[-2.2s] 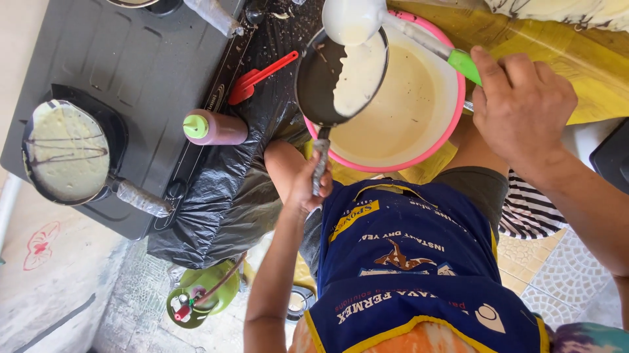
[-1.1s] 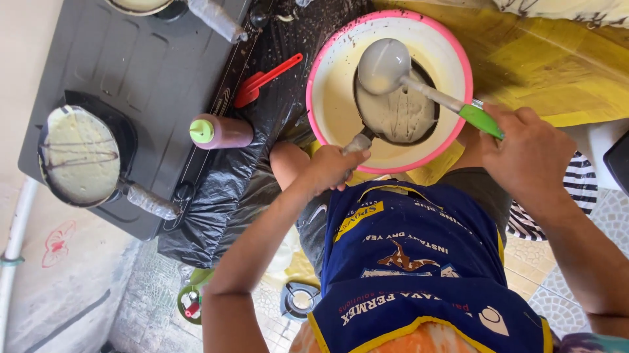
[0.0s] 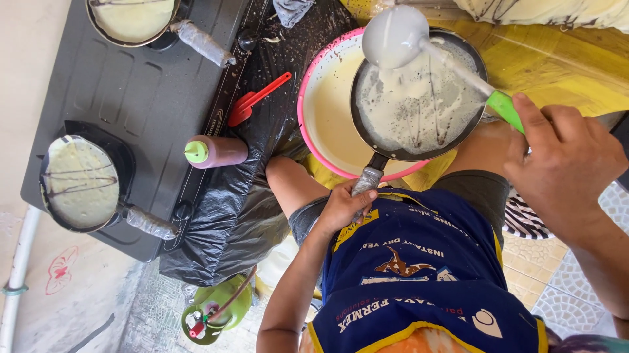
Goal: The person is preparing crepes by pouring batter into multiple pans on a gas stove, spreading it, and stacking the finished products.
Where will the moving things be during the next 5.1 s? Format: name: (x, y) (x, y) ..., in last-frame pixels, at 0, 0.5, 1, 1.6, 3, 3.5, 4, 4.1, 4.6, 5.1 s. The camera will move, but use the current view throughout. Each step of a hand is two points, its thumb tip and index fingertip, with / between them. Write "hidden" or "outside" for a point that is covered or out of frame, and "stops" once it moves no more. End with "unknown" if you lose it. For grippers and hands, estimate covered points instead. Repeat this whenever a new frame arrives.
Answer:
black frying pan with wrapped handle: (419, 96) (408, 96) (404, 99) (415, 97) (366, 105) (351, 87) (330, 75) (331, 74) (342, 126) outside
black frying pan with wrapped handle: (133, 13) (133, 13) (133, 13) (133, 13) (133, 13) (133, 13) (133, 13) (133, 13) outside outside
ladle with green handle: (454, 67) (473, 72) (478, 54) (469, 52) (469, 71) (429, 137) (420, 154) (421, 156) (431, 159) (431, 159)
left hand: (377, 193)/(370, 200) (370, 192)/(364, 199) (364, 190)/(357, 197) (370, 190)/(364, 198) (348, 187)/(333, 200) (339, 190)/(328, 194) (351, 195)/(349, 192) (351, 194)/(350, 193) (353, 197)/(348, 207) (215, 52)/(225, 65)
right hand: (531, 127)/(515, 100) (543, 124)/(543, 102) (546, 92)/(528, 92) (543, 112)/(524, 96) (508, 128)/(523, 104) (467, 172)/(455, 150) (445, 172)/(438, 168) (433, 169)/(437, 158) (197, 27)/(216, 33) outside

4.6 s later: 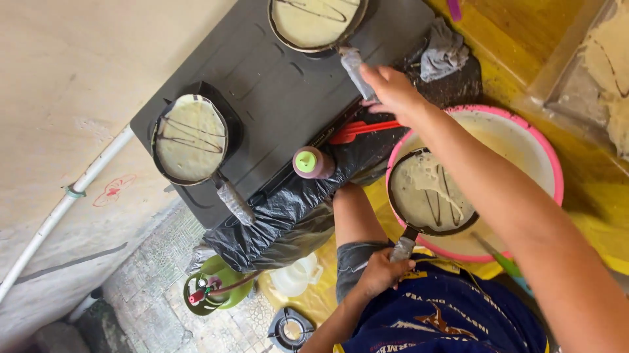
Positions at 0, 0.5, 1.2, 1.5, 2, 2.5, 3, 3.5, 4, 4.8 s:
black frying pan with wrapped handle: (432, 192) (327, 18) (324, 5) (319, 21) (319, 21) (319, 21) (319, 21) (319, 21) (319, 21) hidden
black frying pan with wrapped handle: (316, 14) outside outside outside outside (266, 139) (376, 148) outside outside (308, 178)
chocolate sauce squeeze bottle with green cap: (313, 163) (313, 163) (313, 163) (313, 163) (313, 163) (313, 163) (313, 163) (313, 163) (313, 163) (401, 155)
left hand: (415, 262)/(404, 268) (362, 88)/(361, 99) (333, 61)/(364, 73) (355, 154)/(388, 170) (545, 234)/(522, 185) (316, 248)/(320, 247) (353, 261)/(339, 266) (572, 326)/(535, 304) (507, 298)/(489, 299) (326, 262)/(321, 283)
right hand: (362, 66)/(366, 70) (497, 93)/(482, 70) outside outside (593, 203)/(573, 207) (357, 191)/(367, 158) (534, 133)/(538, 132) outside (611, 308)/(616, 295) (386, 161)/(411, 118)

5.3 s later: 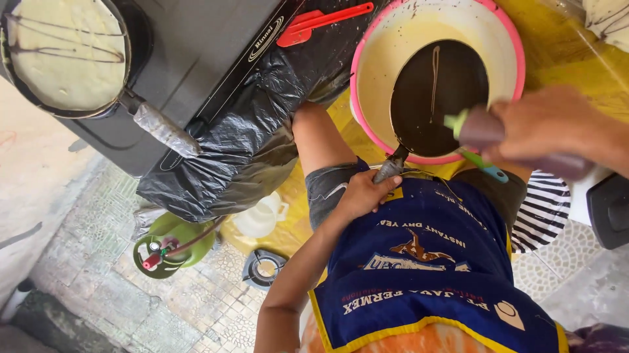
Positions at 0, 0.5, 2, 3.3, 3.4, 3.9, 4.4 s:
black frying pan with wrapped handle: (439, 99) (382, 49) (422, 60) (441, 4) (463, 10) (481, 86) (500, 60)
ladle with green handle: (480, 164) (480, 164) (523, 117) (545, 72) (527, 81) (522, 82) (594, 80)
chocolate sauce squeeze bottle with green cap: (521, 142) (514, 72) (263, 73) stops
left hand: (400, 177)/(384, 193) (360, 168)/(351, 186) (367, 135)/(342, 142) (409, 123)/(409, 139) (413, 119)/(414, 139) (432, 127)/(406, 155) (426, 144)/(409, 161)
right hand: (479, 160)/(500, 135) (491, 79)/(516, 37) (566, 147)/(572, 125) (594, 136)/(608, 110) (568, 144)/(583, 115) (539, 137)/(551, 114) (594, 149)/(617, 129)

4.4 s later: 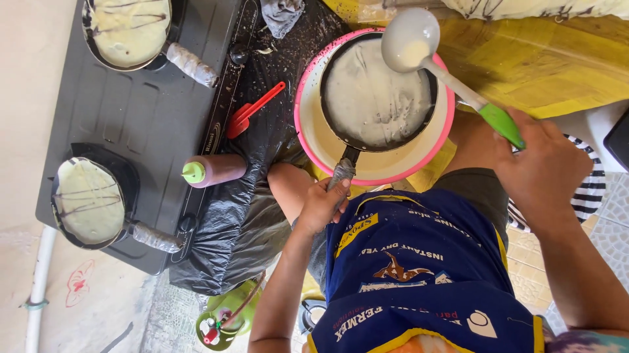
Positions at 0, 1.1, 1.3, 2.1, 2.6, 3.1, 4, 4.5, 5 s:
black frying pan with wrapped handle: (378, 92) (377, 110) (376, 116) (320, 127) (201, 98) (86, 210) (90, 207) stops
black frying pan with wrapped handle: (89, 203) (89, 203) (89, 203) (89, 203) (27, 221) (234, 98) outside (283, 8) (108, 227)
ladle with green handle: (452, 83) (420, 146) (424, 151) (432, 162) stops
left hand: (348, 180)/(345, 196) (333, 180)/(319, 192) (338, 182)/(323, 195) (310, 181)/(305, 186) (226, 197)/(241, 202) (145, 236)/(169, 234) (275, 218)/(295, 222) (355, 171)/(333, 139) (228, 287)/(231, 283)
right hand: (501, 131)/(509, 108) (446, 158)/(445, 156) (444, 158)/(441, 156) (211, 236)/(209, 214) (87, 261)/(96, 264) (354, 176)/(323, 161) (555, 12)/outside (406, 84)/(372, 120) (247, 190)/(233, 146)

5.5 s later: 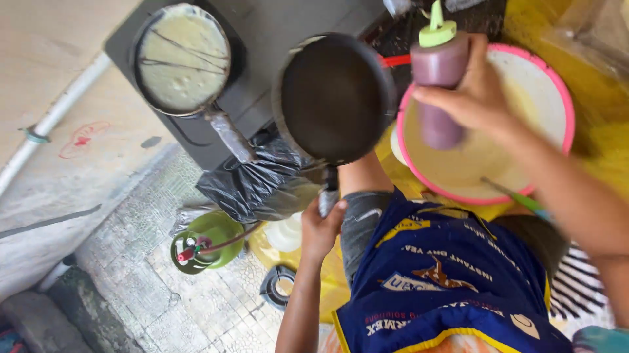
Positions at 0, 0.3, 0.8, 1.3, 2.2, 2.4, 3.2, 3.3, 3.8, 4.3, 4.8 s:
black frying pan with wrapped handle: (334, 99) (482, 143) (506, 138) (242, 48) (456, 107) (457, 103) (481, 90) (468, 83) (471, 77) (530, 100) (550, 125)
ladle with green handle: (516, 198) (516, 198) (516, 198) (519, 190) (524, 174) (554, 164) (562, 123) (578, 113) (601, 101) (577, 116) (597, 121)
chocolate sauce squeeze bottle with green cap: (440, 83) (542, 185) (599, 206) (397, 93) (322, 99) stops
left hand: (343, 202)/(336, 215) (429, 210)/(415, 218) (446, 210)/(432, 216) (335, 194)/(324, 195) (411, 182)/(398, 195) (406, 174)/(398, 185) (429, 142)/(413, 158) (421, 138)/(411, 158) (435, 173)/(437, 183) (457, 145)/(448, 165) (472, 179)/(448, 189)
right hand: (416, 94)/(457, 47) (494, 196)/(518, 154) (550, 202)/(580, 181) (378, 125)/(399, 75) (557, 201)/(549, 206) (597, 198)/(590, 195) (617, 173)/(610, 159) outside/(621, 150) outside (612, 186)/outside (606, 188)/(627, 166)

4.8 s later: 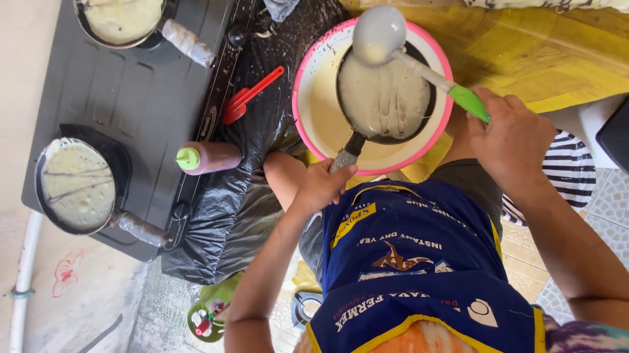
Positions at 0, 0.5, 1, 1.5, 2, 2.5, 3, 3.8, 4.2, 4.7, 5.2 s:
black frying pan with wrapped handle: (122, 12) (122, 12) (122, 12) (122, 12) (122, 12) (122, 12) (122, 12) outside outside outside outside
black frying pan with wrapped handle: (386, 92) (406, 75) (354, 84) (329, 68) (380, 79) (355, 77) (355, 92) (264, 56) outside outside outside
ladle with green handle: (421, 70) (439, 51) (461, 65) (440, 92) (406, 45) (440, 96) (416, 146) (426, 154) stops
left hand: (356, 166)/(341, 185) (359, 176)/(355, 187) (336, 167)/(324, 177) (312, 171)/(294, 178) (334, 175)/(333, 185) (321, 170)/(303, 181) (324, 172)/(309, 178) (300, 145)/(303, 159) (179, 51)/(193, 63) (141, 60)/(194, 59) (253, 136)/(239, 137)
right hand: (472, 116)/(478, 89) (495, 107)/(503, 75) (503, 111)/(517, 87) (483, 145)/(491, 114) (464, 112)/(463, 83) (479, 137)/(480, 111) (430, 166)/(423, 156) (157, 44)/(166, 51) (350, 4)/(334, 11) (483, 107)/(466, 86) (550, 5)/outside

